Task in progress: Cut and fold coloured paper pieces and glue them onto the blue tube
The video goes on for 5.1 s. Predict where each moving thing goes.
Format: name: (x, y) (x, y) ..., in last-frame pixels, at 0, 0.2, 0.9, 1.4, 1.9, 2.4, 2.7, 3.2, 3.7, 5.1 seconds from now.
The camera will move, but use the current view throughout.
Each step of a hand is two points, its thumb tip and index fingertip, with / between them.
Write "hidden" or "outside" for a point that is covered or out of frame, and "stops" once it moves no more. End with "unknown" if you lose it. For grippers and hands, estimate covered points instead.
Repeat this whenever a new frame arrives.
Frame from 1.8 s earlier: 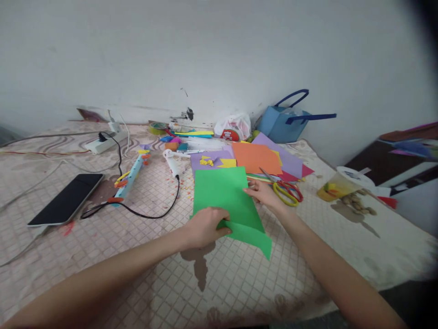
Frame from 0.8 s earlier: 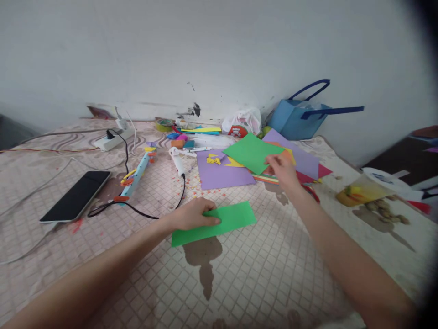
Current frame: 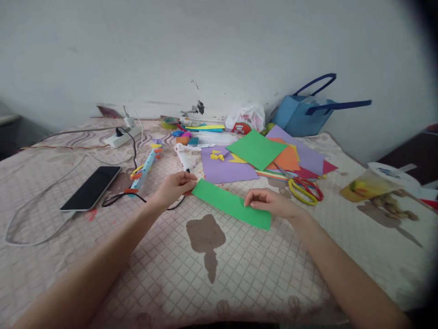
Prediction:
narrow green paper strip: (231, 204) (243, 188) (235, 183) (234, 185) (226, 187) (231, 193) (230, 191) (231, 187) (230, 189) (228, 198)
left hand: (199, 183)/(196, 181) (199, 183)/(197, 185) (209, 209)/(211, 203) (210, 203)/(209, 207) (216, 209)/(218, 209) (210, 210)/(215, 209) (210, 210)/(216, 205) (212, 200)/(204, 208) (208, 189)/(206, 199) (212, 201)/(211, 205)
right hand: (250, 204)/(247, 205) (257, 190)/(254, 190) (239, 199)/(238, 195) (236, 201)/(230, 201) (234, 209)/(228, 208) (230, 215)/(229, 213) (232, 210)/(233, 212) (236, 202)/(241, 206) (234, 207)/(235, 207) (234, 192)/(237, 200)

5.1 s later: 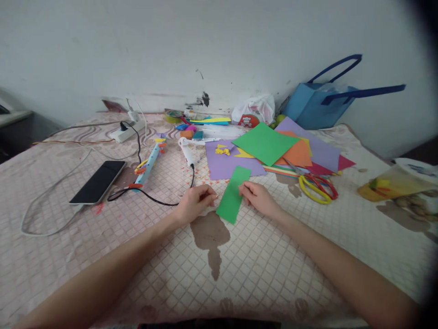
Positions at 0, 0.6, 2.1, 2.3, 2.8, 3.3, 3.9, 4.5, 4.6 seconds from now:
narrow green paper strip: (233, 195) (235, 192) (235, 186) stops
left hand: (217, 198)/(215, 201) (222, 212)/(224, 215) (222, 203)/(221, 204) (222, 202)/(218, 204) (222, 200)/(218, 202) (218, 189)/(214, 186) (228, 223)/(235, 213) stops
right hand: (239, 188)/(242, 196) (245, 190)/(244, 190) (236, 208)/(239, 210) (235, 206)/(238, 207) stops

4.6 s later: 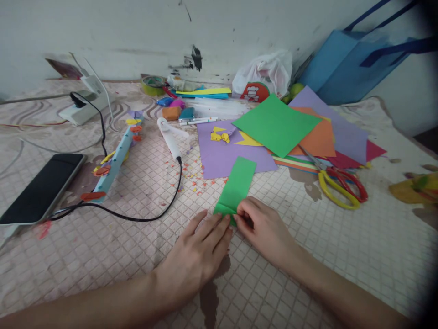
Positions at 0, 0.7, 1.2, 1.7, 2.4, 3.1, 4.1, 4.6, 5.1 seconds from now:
narrow green paper strip: (235, 190) (235, 192) (235, 190) (236, 191) (235, 191) (236, 190) (237, 193) (238, 196) (233, 201)
left hand: (224, 249)/(235, 232) (225, 249)/(236, 233) (224, 249)/(235, 232) (224, 254)/(235, 233) (223, 255)/(235, 234) (223, 255)/(236, 233) (204, 239)/(218, 218) (231, 213)/(223, 204) (232, 219)/(224, 215)
right hand: (240, 215)/(242, 222) (247, 221)/(240, 214) (246, 241)/(232, 228) (247, 241)/(232, 229) (248, 236)/(234, 219) (247, 242)/(234, 231) (234, 218)/(238, 211) (241, 219)/(249, 218) (235, 221)/(240, 220)

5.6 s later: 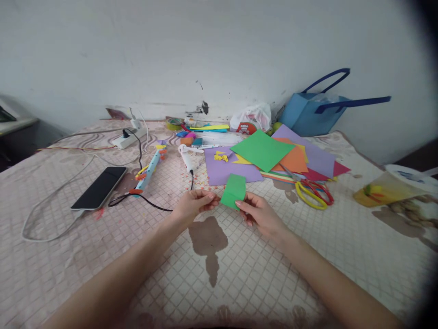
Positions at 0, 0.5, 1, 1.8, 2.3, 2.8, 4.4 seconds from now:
narrow green paper strip: (233, 192) (232, 194) (232, 195) (232, 196) (229, 196) (228, 200) (226, 199)
scissors with red and yellow handles: (307, 188) (307, 188) (307, 188) hidden hidden (291, 219) (296, 222)
left hand: (216, 195)/(217, 198) (218, 196)/(217, 199) (212, 187)/(207, 202) (227, 206)/(225, 205) (223, 213)/(225, 204) (224, 218)/(223, 207) (222, 214)/(220, 208)

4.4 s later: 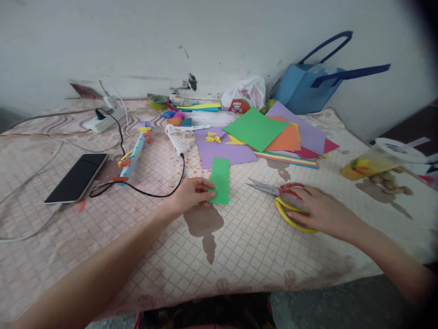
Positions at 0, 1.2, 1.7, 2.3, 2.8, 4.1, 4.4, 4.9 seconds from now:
narrow green paper strip: (220, 181) (223, 188) (224, 189) (225, 188) (225, 186) (217, 181) (221, 180) (220, 179)
left hand: (216, 196)/(214, 190) (221, 203)/(217, 186) (220, 194)/(215, 185) (219, 190)/(217, 188) (223, 197)/(220, 207) (225, 201)/(225, 204) (217, 189)/(218, 196) (210, 180)/(209, 191)
right hand: (288, 207)/(285, 192) (227, 201)/(238, 210) (229, 201)/(238, 210) (227, 200)/(229, 205) (228, 196)/(232, 201) (218, 188)/(221, 193) (222, 185)/(228, 193) (226, 182)/(227, 191)

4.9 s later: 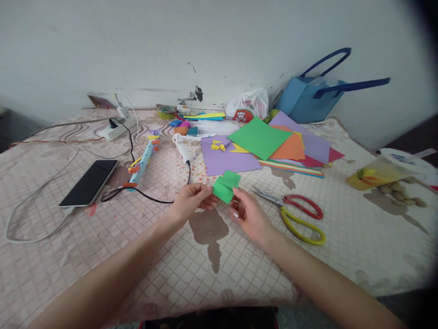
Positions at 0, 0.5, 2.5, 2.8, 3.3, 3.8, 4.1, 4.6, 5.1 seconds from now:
narrow green paper strip: (226, 186) (217, 187) (212, 197) (212, 198) (213, 199) (217, 206) (218, 209) stops
scissors with red and yellow handles: (291, 210) (291, 210) (276, 248) (274, 252) stops
left hand: (216, 188)/(215, 198) (218, 200)/(219, 199) (211, 188)/(211, 188) (212, 189)/(211, 188) (215, 194)/(213, 192) (221, 207)/(216, 200) (222, 211)/(218, 203) stops
right hand: (231, 190)/(232, 198) (226, 200)/(228, 211) (284, 246)/(268, 270) (284, 250)/(263, 274) (281, 248)/(257, 273) (278, 246)/(262, 275) (278, 247)/(264, 277) (278, 248)/(265, 278) (279, 249)/(270, 280)

